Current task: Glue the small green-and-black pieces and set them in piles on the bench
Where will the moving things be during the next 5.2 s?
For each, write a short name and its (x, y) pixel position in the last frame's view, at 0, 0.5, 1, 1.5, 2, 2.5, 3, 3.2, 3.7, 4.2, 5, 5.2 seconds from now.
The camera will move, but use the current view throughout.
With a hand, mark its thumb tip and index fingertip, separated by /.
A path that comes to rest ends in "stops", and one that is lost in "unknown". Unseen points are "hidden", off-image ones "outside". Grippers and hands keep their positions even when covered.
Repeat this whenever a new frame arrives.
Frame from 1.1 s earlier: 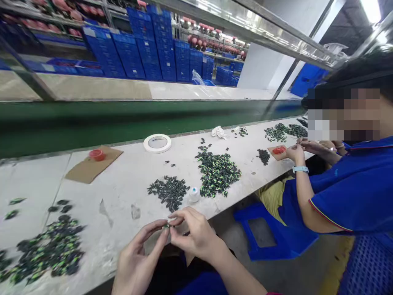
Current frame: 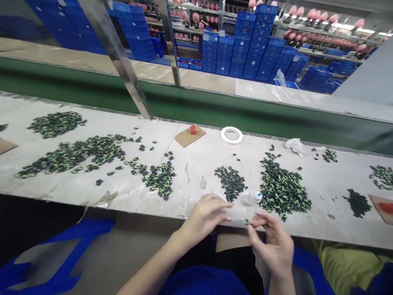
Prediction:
small glue bottle with blue nozzle: (252, 198) (252, 198) (264, 204) (255, 211) (237, 207) (238, 206) (249, 205) (260, 195) (254, 196) stops
left hand: (228, 214)/(233, 206) (175, 158)/(173, 156) (213, 187)/(211, 187) (215, 204)/(217, 204) (214, 199)/(214, 196) (213, 198)/(214, 197) (214, 199)/(214, 195) (219, 188)/(219, 190) (224, 186)/(227, 189) (216, 201)/(217, 191) (213, 199)/(218, 199) (214, 200)/(217, 198)
right hand: (250, 224)/(255, 213) (248, 204)/(259, 190) (253, 206)/(259, 206) (255, 208)/(251, 206) (235, 202)/(234, 204) (234, 200)/(235, 208) (249, 202)/(248, 203) (252, 197)/(266, 200) (245, 199)/(272, 197) (231, 200)/(230, 200) (223, 201)/(219, 199) (223, 203)/(219, 200)

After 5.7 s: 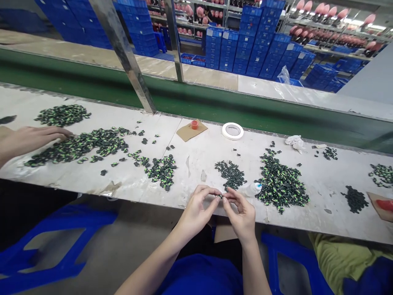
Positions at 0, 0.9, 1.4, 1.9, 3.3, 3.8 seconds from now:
small glue bottle with blue nozzle: (252, 189) (252, 189) (252, 189) (255, 193) (234, 196) (234, 197)
small green-and-black piece: (221, 196) (230, 204) hidden hidden hidden hidden
small green-and-black piece: hidden hidden hidden (196, 164) (213, 193) (212, 193)
left hand: (217, 198)/(220, 196) (224, 204)/(220, 196) (176, 154)/(168, 159) (195, 163)/(198, 158) (213, 194)/(214, 187) (213, 194)/(214, 191)
right hand: (225, 199)/(225, 190) (235, 208)/(235, 198) (259, 189)/(263, 180) (247, 194)/(250, 190) (232, 192)/(233, 198) (233, 190)/(235, 202)

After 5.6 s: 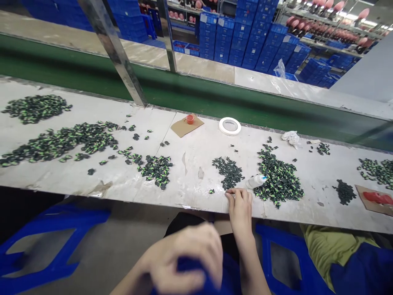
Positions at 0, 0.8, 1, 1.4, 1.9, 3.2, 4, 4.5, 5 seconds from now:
small green-and-black piece: (211, 192) (215, 193) (216, 195) (219, 197) (222, 205) (222, 227) (224, 199) (203, 204) (201, 200)
left hand: outside (211, 193)/(215, 193) (212, 194)/(217, 195) (216, 200)/(219, 198) (221, 207)/(223, 204) (230, 227)/(217, 227) (225, 200)/(224, 198) (203, 207)/(203, 203) (200, 201)/(202, 198)
right hand: (229, 191)/(226, 193) (221, 195)/(216, 192) (220, 197)/(218, 191) (223, 201)/(224, 186) (223, 206)/(228, 196) (228, 230)/(240, 220) (270, 202)/(270, 205) (234, 151)/(236, 152) (243, 138)/(239, 136)

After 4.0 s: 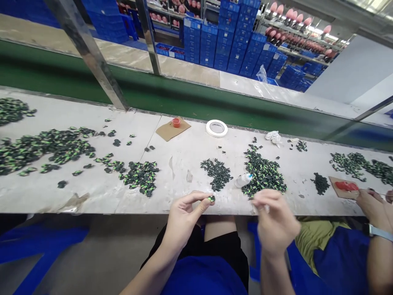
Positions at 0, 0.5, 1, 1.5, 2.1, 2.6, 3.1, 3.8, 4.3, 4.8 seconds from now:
small glue bottle with blue nozzle: (243, 180) (243, 180) (243, 180) (243, 180) (243, 180) (239, 182) (231, 195) (220, 195) (221, 195) (242, 183)
small green-and-black piece: (212, 199) (192, 207) (190, 202) (194, 203) (190, 197) (196, 197) (199, 193) stops
left hand: (212, 199)/(212, 198) (191, 209)/(192, 206) (189, 204)/(190, 201) (193, 203)/(194, 201) (189, 199)/(190, 196) (195, 197)/(196, 195) (197, 192)/(200, 193) stops
right hand: (254, 197)/(254, 200) (221, 152)/(224, 152) (229, 139)/(226, 137) (222, 137)/(221, 138) (256, 163)/(252, 158) (234, 184)/(241, 179) (229, 193)/(230, 195) (219, 192)/(219, 196) (220, 193)/(220, 199) (237, 189)/(248, 185)

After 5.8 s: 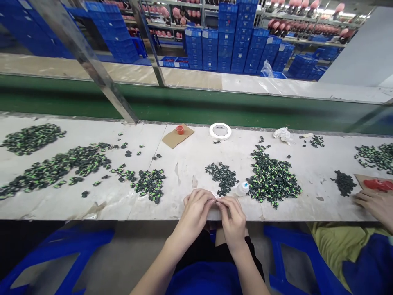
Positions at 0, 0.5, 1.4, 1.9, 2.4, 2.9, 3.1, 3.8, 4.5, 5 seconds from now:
small glue bottle with blue nozzle: (241, 189) (241, 189) (241, 189) (241, 189) (241, 189) (241, 189) (241, 189) (245, 197) (223, 198) (224, 198)
small green-and-black piece: (205, 199) (206, 199) (213, 206) (217, 208) (219, 208) hidden hidden hidden hidden hidden
left hand: (211, 201)/(215, 205) (202, 200)/(206, 199) (209, 209)/(215, 205) (214, 211)/(218, 209) (217, 212)/(220, 211) (165, 176)/(169, 171) (163, 176)/(168, 176) (203, 196)/(203, 196) (202, 196)/(200, 192) (202, 196)/(201, 193)
right hand: (221, 203)/(215, 202) (213, 201)/(210, 200) (218, 211)/(215, 210) (221, 212)/(224, 196) (220, 212)/(226, 196) (268, 183)/(278, 172) (238, 193)/(247, 181) (245, 196)/(246, 195) (222, 195)/(226, 203) (223, 194)/(229, 207)

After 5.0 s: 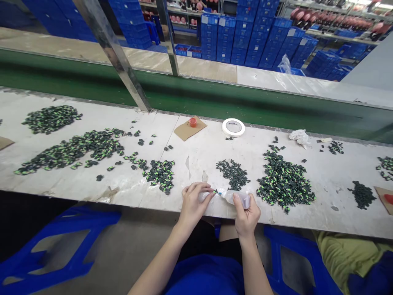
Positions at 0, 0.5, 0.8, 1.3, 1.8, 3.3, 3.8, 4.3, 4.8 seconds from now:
small glue bottle with blue nozzle: (236, 198) (262, 193) (257, 195) (256, 193) (256, 193) (256, 193) (256, 193) (256, 193) (263, 200)
small green-and-black piece: (215, 191) (216, 192) (216, 193) (218, 193) (219, 193) (229, 211) (246, 218) hidden hidden
left hand: (212, 193)/(211, 190) (214, 187)/(216, 184) (222, 175)/(227, 175) (221, 191)/(225, 196) (213, 193)/(217, 192) (227, 213)/(229, 209) (236, 217)/(231, 202) (172, 170)/(174, 167) (180, 163)/(183, 163)
right hand: (236, 194)/(241, 208) (253, 197)/(267, 198) (250, 197)/(273, 192) (230, 198)/(224, 196) (225, 194)/(221, 191) (231, 216)/(235, 201) (250, 221)/(258, 206) (260, 196)/(272, 179) (251, 199)/(259, 196)

